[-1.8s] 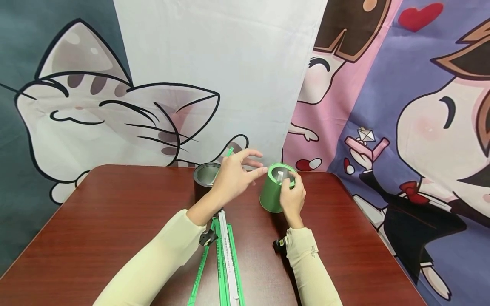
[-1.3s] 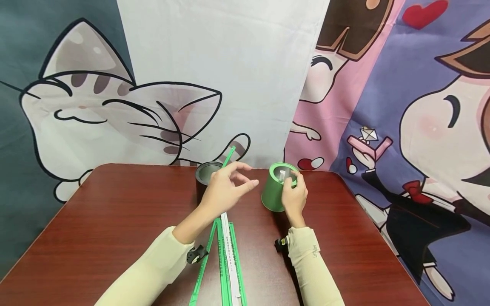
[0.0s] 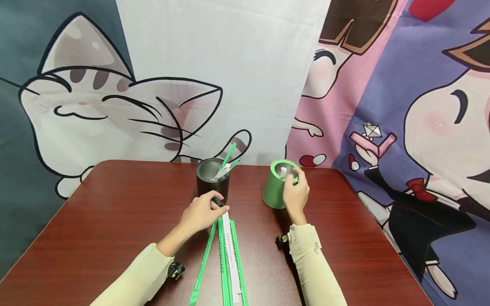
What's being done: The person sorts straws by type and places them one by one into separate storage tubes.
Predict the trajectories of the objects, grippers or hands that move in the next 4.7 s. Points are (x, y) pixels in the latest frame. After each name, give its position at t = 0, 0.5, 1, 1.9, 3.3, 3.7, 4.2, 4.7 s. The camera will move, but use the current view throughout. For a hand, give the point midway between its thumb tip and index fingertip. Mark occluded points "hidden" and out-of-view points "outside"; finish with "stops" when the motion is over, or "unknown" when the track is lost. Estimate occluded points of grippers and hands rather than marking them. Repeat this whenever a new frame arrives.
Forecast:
green wrapped straw: (204, 261) (204, 261) (205, 259) (205, 258) (226, 220) (235, 194) (243, 175) (251, 154)
left hand: (225, 204) (219, 219) (215, 227) (213, 230) (229, 196) (232, 177) (236, 164) (244, 147)

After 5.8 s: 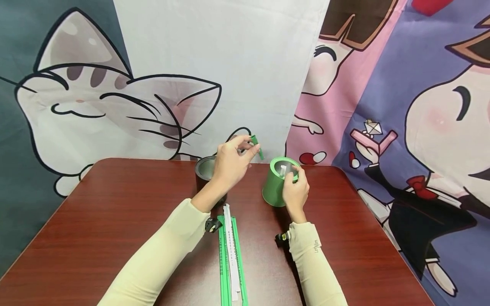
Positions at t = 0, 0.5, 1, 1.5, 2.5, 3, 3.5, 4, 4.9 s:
green wrapped straw: (258, 148) (271, 155) (275, 169) stops
green wrapped straw: (224, 261) (224, 261) (224, 261) (224, 261) (224, 261) (224, 261) (224, 263) (222, 263) (227, 249)
left hand: (259, 145) (271, 152) (272, 162) (260, 175) (227, 207) (222, 215) (220, 223) (222, 222) (232, 204)

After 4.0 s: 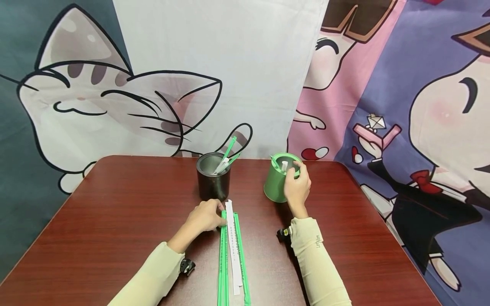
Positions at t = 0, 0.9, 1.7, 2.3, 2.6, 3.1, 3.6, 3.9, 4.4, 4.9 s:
green wrapped straw: (222, 258) (227, 244) (246, 181) (253, 155) (259, 151) (267, 157) (275, 159) stops
left hand: (224, 218) (233, 201) (236, 161) (241, 146) (247, 143) (262, 156) (264, 153) (264, 162) (245, 191) (234, 208)

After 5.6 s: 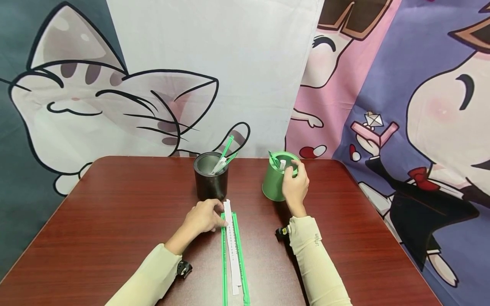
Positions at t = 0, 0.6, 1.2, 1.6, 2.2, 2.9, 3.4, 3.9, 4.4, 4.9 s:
green wrapped straw: (224, 259) (207, 260) (207, 256) (217, 243) (240, 208) (247, 172) (251, 155) (256, 153) (258, 156) (262, 158)
left hand: (225, 219) (221, 220) (223, 217) (227, 205) (236, 183) (237, 162) (235, 151) (242, 148) (246, 151) (251, 157)

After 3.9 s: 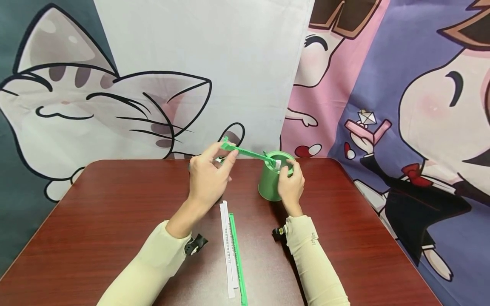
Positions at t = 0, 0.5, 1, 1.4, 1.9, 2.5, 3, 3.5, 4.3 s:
green wrapped straw: (249, 153) (251, 157) (256, 159) (269, 166) (269, 166) (269, 166) hidden hidden hidden
left hand: (236, 149) (239, 152) (245, 157) (251, 163) (248, 173) (235, 189) (227, 198) (226, 211) (231, 230)

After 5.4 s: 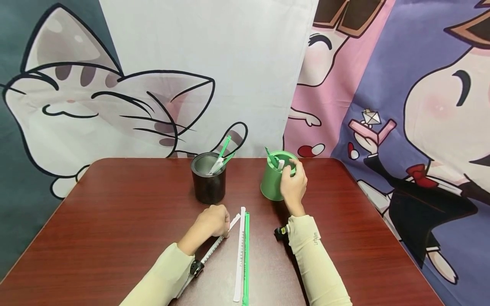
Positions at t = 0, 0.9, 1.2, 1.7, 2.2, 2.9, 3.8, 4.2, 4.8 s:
white wrapped straw: (211, 252) (225, 231) (235, 204) (248, 173) (253, 166) (254, 150) (272, 165) stops
left hand: (227, 235) (237, 207) (238, 188) (241, 168) (246, 155) (246, 147) (267, 159) (261, 171) (244, 192)

